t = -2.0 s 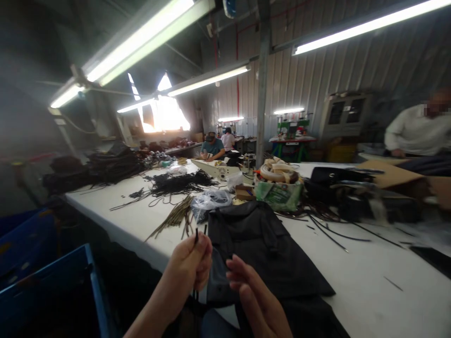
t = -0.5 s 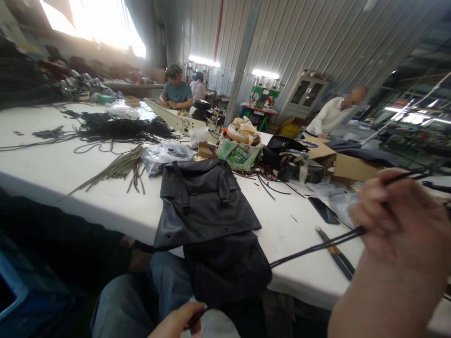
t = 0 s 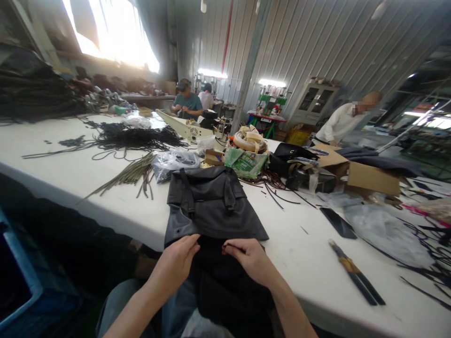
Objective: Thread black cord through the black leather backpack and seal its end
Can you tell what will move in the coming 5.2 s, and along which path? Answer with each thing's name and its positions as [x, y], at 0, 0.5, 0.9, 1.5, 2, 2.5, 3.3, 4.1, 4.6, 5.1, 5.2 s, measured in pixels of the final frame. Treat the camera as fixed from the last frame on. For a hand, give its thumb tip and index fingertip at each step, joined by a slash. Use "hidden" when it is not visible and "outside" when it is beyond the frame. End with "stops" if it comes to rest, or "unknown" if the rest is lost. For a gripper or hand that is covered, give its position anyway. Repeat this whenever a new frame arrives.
black leather backpack: [215, 235] [221, 231] [220, 229] [220, 234] [219, 233] [219, 233] [219, 232] [218, 227] stops
black cord: [224, 248] [233, 230] [232, 235] [212, 239] [209, 238] [208, 238] hidden hidden hidden hidden hidden
left hand: [197, 244]/[205, 237] [202, 257]/[215, 234] [205, 243]/[212, 242] [201, 232]/[210, 234] [200, 233]/[211, 236] [204, 234]/[209, 238] [211, 221]/[217, 226] [234, 230]/[233, 239] [232, 227]/[232, 235] [239, 227]/[234, 236] [239, 229]/[237, 235]
right hand: [227, 244]/[224, 253] [235, 227]/[232, 235] [231, 233]/[229, 237] [216, 242]/[210, 240] [215, 244]/[208, 241] [212, 243]/[206, 239] [250, 239]/[244, 235] [253, 244]/[247, 239] [246, 239]/[242, 240] [243, 237]/[238, 237] [243, 237]/[238, 236]

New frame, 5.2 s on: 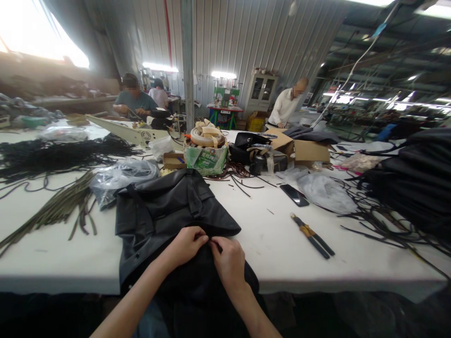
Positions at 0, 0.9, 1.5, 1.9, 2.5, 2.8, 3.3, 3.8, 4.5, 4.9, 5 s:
black leather backpack: [183, 239] [182, 241] [185, 254] stops
black cord: hidden [210, 241] [203, 228] [200, 228] [193, 234] [193, 235] [195, 233] [191, 235] [183, 245] [193, 201] [198, 177]
left hand: [207, 235]/[207, 242] [214, 236]/[211, 241] [198, 231]/[200, 221] [195, 224]/[198, 214] [193, 225]/[196, 212] [194, 226]/[198, 215] [199, 231]/[204, 227] [196, 234]/[204, 230] [205, 210]/[210, 216] [185, 136]/[196, 161] [162, 118]/[181, 146]
right hand: [215, 241]/[209, 243] [217, 245]/[215, 246] [206, 232]/[201, 233] [206, 231]/[204, 235] [194, 244]/[188, 237] [193, 243]/[186, 241] [195, 240]/[187, 238] [194, 239]/[188, 239] [184, 230]/[181, 238] [183, 161]/[183, 168] [185, 109]/[188, 126]

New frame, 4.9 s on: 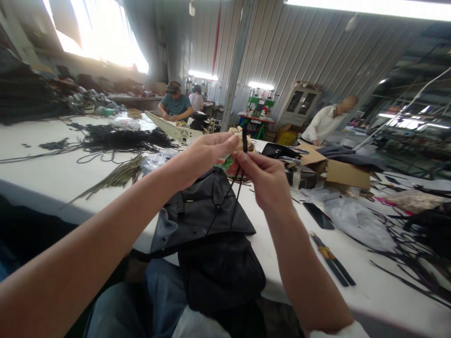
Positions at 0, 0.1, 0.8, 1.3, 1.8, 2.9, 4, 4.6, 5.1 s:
black cord: [236, 183] [245, 166] [254, 157] [239, 173] [213, 196] [223, 140] [261, 206] [197, 218] [247, 200]
left hand: [245, 138]/[244, 156] [240, 126]/[239, 144] [209, 167]/[216, 160] [214, 141]/[227, 138] [216, 154]/[218, 159] [229, 35]/[235, 76] [147, 81]/[156, 100] [201, 199]/[201, 204] [153, 262]/[154, 241]
right hand: [238, 154]/[232, 160] [252, 122]/[245, 132] [302, 41]/[270, 73] [227, 121]/[227, 141] [197, 160]/[195, 177] [203, 37]/[204, 101] [289, 141]/[284, 149] [186, 223]/[184, 225] [260, 148]/[252, 148]

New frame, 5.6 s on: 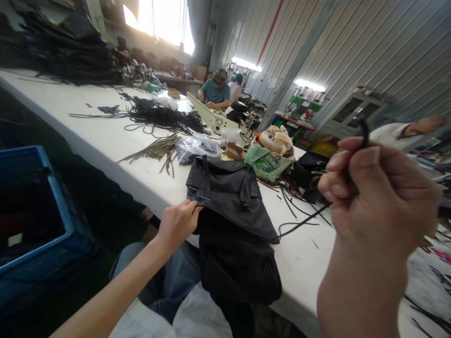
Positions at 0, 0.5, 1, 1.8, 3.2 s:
black cord: [307, 221] [291, 222] stops
left hand: [198, 208]/[197, 211] [188, 224]/[187, 210] [193, 230]/[191, 219] stops
right hand: [349, 151]/[346, 150] [212, 220]/[209, 223] [201, 221]/[197, 223] [200, 222]/[197, 225] [197, 222]/[192, 223]

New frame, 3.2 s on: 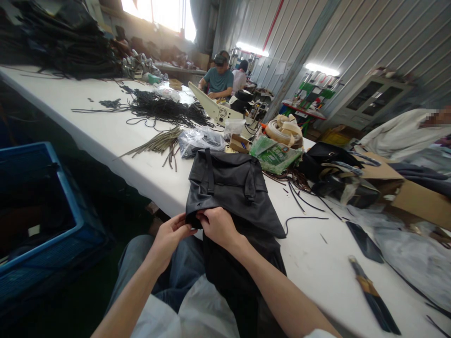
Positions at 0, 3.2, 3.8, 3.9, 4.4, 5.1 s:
black cord: [296, 218] hidden [315, 215] [306, 215] stops

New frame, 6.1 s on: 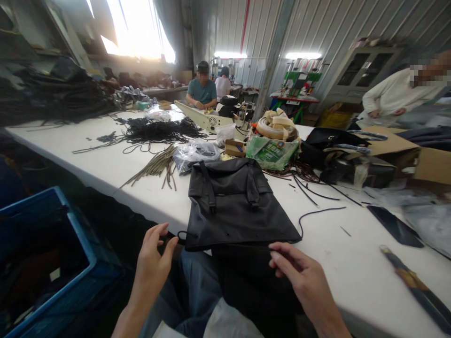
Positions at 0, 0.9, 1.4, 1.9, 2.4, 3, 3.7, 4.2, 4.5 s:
black leather backpack: [243, 235] [241, 231] [243, 229] [243, 223] [244, 224] [244, 227] [247, 230] [246, 231] [240, 227]
black cord: [180, 236] [296, 238] [313, 213] [314, 213] [314, 214] [315, 214] [226, 207] [241, 210] [323, 216]
left hand: [174, 237]/[169, 227] [224, 243]/[227, 233] [228, 237]/[229, 240] [224, 230]/[223, 232] [224, 231]/[224, 232] [221, 226]/[223, 226] [240, 172]/[235, 179] [283, 185]/[274, 195] [208, 194]/[204, 185]
right hand: [271, 253]/[269, 249] [285, 248]/[278, 240] [235, 248]/[231, 253] [231, 238]/[228, 243] [230, 234]/[227, 241] [230, 233]/[224, 238] [232, 234]/[228, 243] [237, 239]/[231, 241] [280, 246]/[274, 243]

